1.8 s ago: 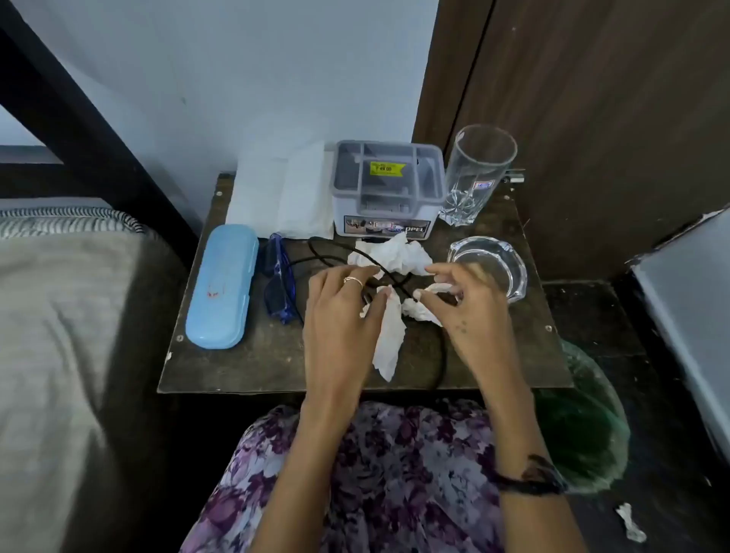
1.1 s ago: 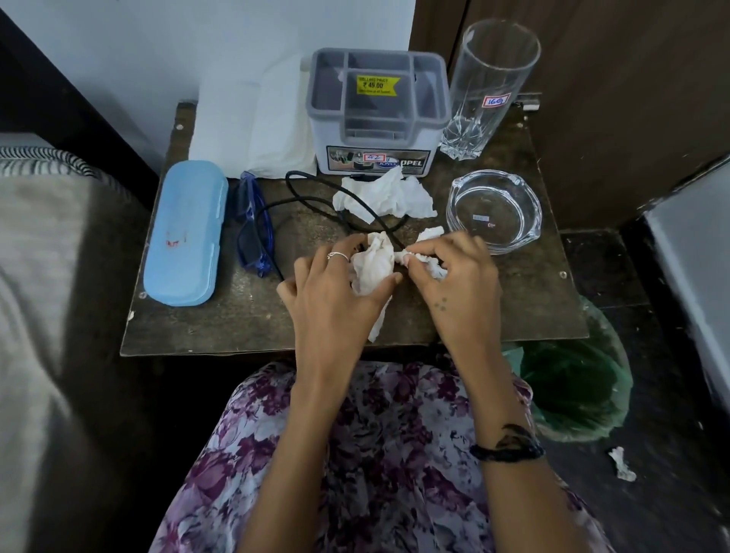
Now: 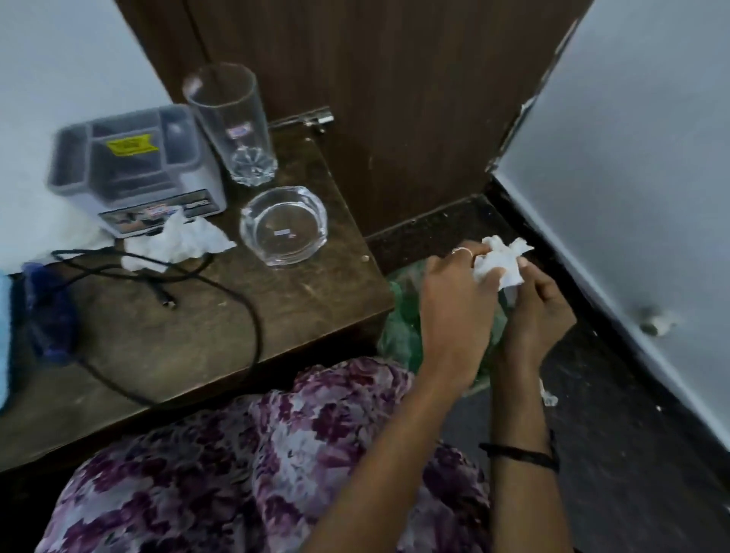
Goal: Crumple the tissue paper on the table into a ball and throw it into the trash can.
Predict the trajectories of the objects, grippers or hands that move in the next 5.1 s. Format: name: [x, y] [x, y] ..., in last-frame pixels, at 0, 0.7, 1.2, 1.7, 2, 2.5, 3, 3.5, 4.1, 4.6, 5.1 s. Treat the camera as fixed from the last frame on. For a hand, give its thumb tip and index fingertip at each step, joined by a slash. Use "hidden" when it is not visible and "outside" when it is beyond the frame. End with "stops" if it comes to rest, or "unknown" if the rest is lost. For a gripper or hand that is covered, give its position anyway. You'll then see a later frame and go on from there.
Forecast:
larger crumpled white tissue: [497, 262] [441, 317] hidden hidden hidden hidden hidden hidden hidden hidden hidden
small crumpled white tissue: [519, 251] [454, 324] hidden hidden hidden hidden hidden hidden hidden hidden hidden
crumpled white tissue piece: [162, 244] [162, 244] [162, 244] [162, 244] [162, 244] [179, 242] [183, 236] [447, 255] [443, 311] hidden hidden
crumpled white tissue piece: [209, 237] [209, 237] [209, 237] [209, 237] [209, 237] [206, 228] [213, 216] [480, 252] [463, 310] hidden hidden
left hand: [494, 266]/[487, 248] [444, 327]/[424, 298] [474, 287]/[488, 271] [228, 228]/[237, 202] [153, 251]/[145, 229] [139, 264]/[138, 252] [133, 231]/[143, 223] [419, 249]/[425, 249] [428, 332]/[435, 290] [450, 292]/[463, 286] [325, 245]/[344, 222]
right hand: [514, 269]/[519, 256] [464, 324]/[469, 316] [493, 275]/[482, 276] [242, 212]/[231, 208] [185, 227]/[204, 199] [197, 236]/[214, 244] [192, 226]/[204, 236] [462, 258]/[449, 251] [449, 320]/[452, 323] [469, 300]/[457, 295] [344, 233]/[324, 226]

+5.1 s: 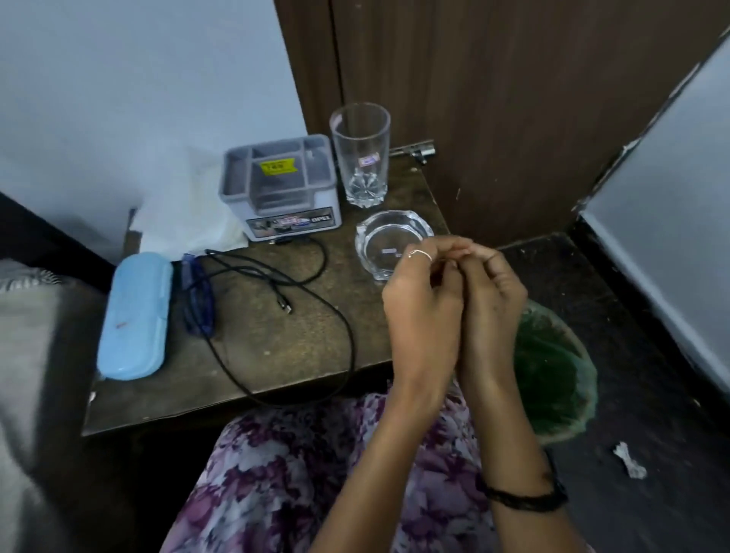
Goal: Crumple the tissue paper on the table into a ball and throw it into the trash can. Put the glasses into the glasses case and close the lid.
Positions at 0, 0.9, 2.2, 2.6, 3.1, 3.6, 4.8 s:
light blue glasses case: [136, 316] [136, 316] [261, 303] [304, 321] [300, 316] [291, 304] [311, 291]
left hand: [449, 267]/[475, 248] [193, 310]/[187, 291] [244, 343]/[224, 282] [283, 357]/[260, 293] [283, 356]/[216, 272] [281, 355]/[198, 271] [276, 344]/[234, 280]
right hand: [461, 257]/[442, 250] [183, 303]/[182, 275] [295, 313]/[287, 231] [324, 341]/[312, 284] [320, 327]/[312, 283] [298, 242]/[315, 229] [167, 264]/[185, 260]

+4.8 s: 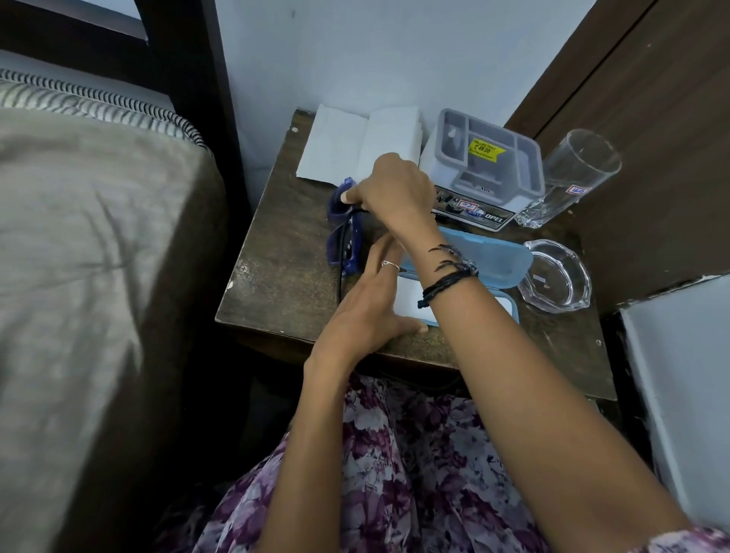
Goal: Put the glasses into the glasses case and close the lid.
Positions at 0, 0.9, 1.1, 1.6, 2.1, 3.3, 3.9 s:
light blue glasses case: [479, 285] [452, 288] [445, 281] [448, 279] [458, 284] [460, 288] [482, 263]
blue sunglasses: [344, 226] [487, 266] [457, 300] [445, 300] [450, 300] hidden hidden
left hand: [425, 318]/[405, 237] [426, 325]/[415, 223] [424, 320]/[411, 227] [425, 319]/[409, 231] [426, 320]/[406, 238] [432, 305]/[439, 253] [458, 285]/[455, 232]
right hand: [347, 189]/[368, 195] [481, 248]/[471, 223] [446, 280]/[431, 274] [438, 274]/[426, 268] [488, 269]/[496, 234] [477, 310]/[487, 263] [498, 285]/[535, 232]

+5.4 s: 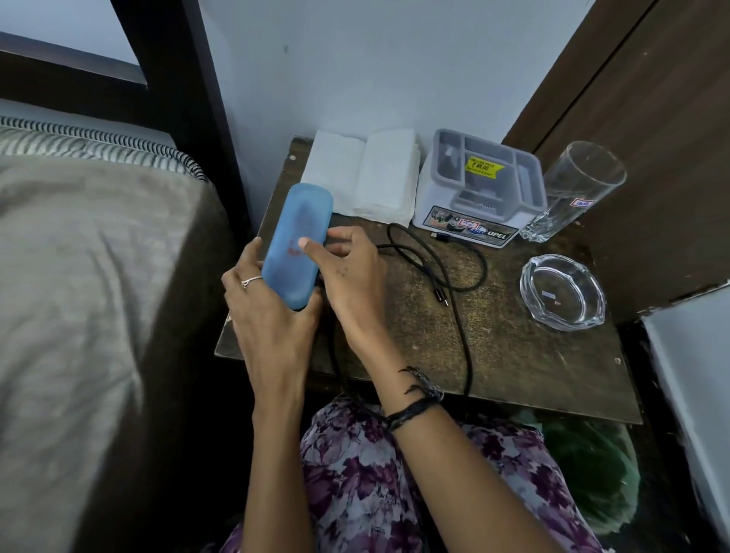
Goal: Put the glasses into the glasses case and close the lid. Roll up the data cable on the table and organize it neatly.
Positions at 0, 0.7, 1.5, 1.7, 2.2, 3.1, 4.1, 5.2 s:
black data cable: [439, 279] [439, 279] [513, 290] [600, 284] outside [603, 166] [621, 191] [551, 201]
left hand: [324, 278]/[257, 237] [414, 289]/[416, 260] [434, 275]/[453, 267] [482, 279]/[490, 286] [548, 245]/[561, 269] [480, 127]/[532, 140] [517, 175]/[516, 229] [494, 189]/[494, 236]
right hand: [302, 237]/[322, 234] [481, 283]/[474, 269] [470, 287]/[467, 288] [502, 267]/[506, 261] [579, 255]/[606, 230] [515, 183]/[510, 163] [525, 187]/[542, 190] [508, 203]/[510, 210]

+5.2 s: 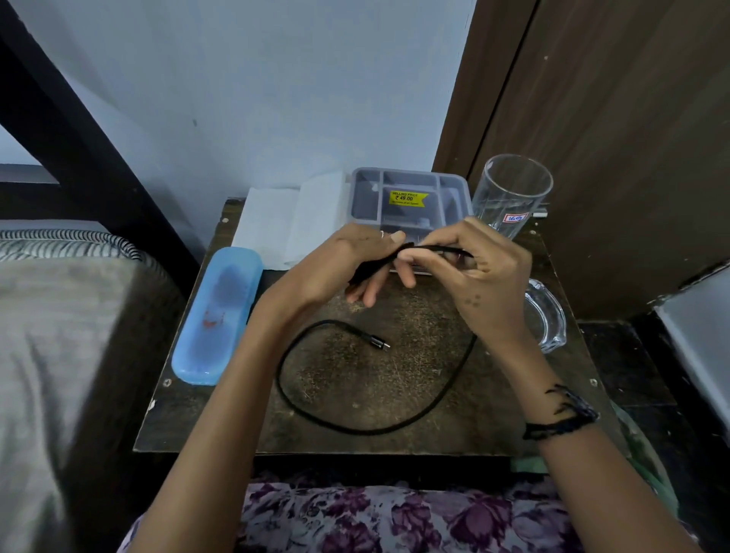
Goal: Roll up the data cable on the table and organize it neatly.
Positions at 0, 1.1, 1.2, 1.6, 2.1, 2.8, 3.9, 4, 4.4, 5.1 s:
black data cable: [388, 255] [381, 264] [374, 273] [393, 226] [373, 220] [394, 235] [334, 217] [347, 230] [379, 255] [390, 262]
left hand: [401, 225]/[413, 273] [407, 222]/[411, 275] [409, 244]/[413, 292] [407, 196]/[441, 170] [398, 233]/[411, 211] [393, 200]/[424, 223] [342, 184]/[362, 180] [367, 201]/[387, 203] [381, 179]/[403, 255] [395, 190]/[386, 267]
right hand: [409, 240]/[420, 244] [402, 250]/[428, 249] [424, 231]/[437, 234] [417, 223]/[400, 227] [386, 256]/[409, 255] [425, 216]/[414, 202] [358, 285]/[340, 268] [355, 277]/[351, 268] [374, 252]/[381, 246] [396, 228]/[403, 238]

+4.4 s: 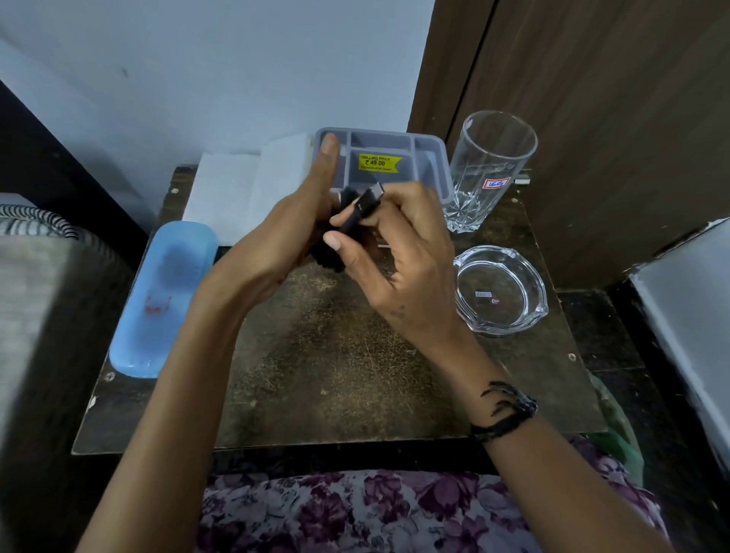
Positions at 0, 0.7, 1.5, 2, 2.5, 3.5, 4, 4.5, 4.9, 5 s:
black data cable: [342, 228] [356, 235] [353, 245] [327, 230] [334, 235] [303, 233] [320, 237] [313, 234] [295, 227] [291, 235]
left hand: [341, 136]/[369, 228] [360, 150]/[351, 241] [328, 146]/[350, 198] [280, 131]/[303, 204] [303, 137]/[337, 195] [263, 145]/[271, 216] [292, 174]/[289, 214] [281, 167]/[291, 210] [280, 151]/[283, 213] [288, 184]/[273, 223]
right hand: [335, 224]/[345, 216] [362, 196]/[370, 207] [362, 199]/[361, 202] [320, 238]/[314, 233] [345, 225]/[329, 227] [306, 270]/[326, 197] [314, 250]/[318, 213] [331, 224]/[332, 204] [327, 207]/[326, 192] [316, 214]/[318, 198]

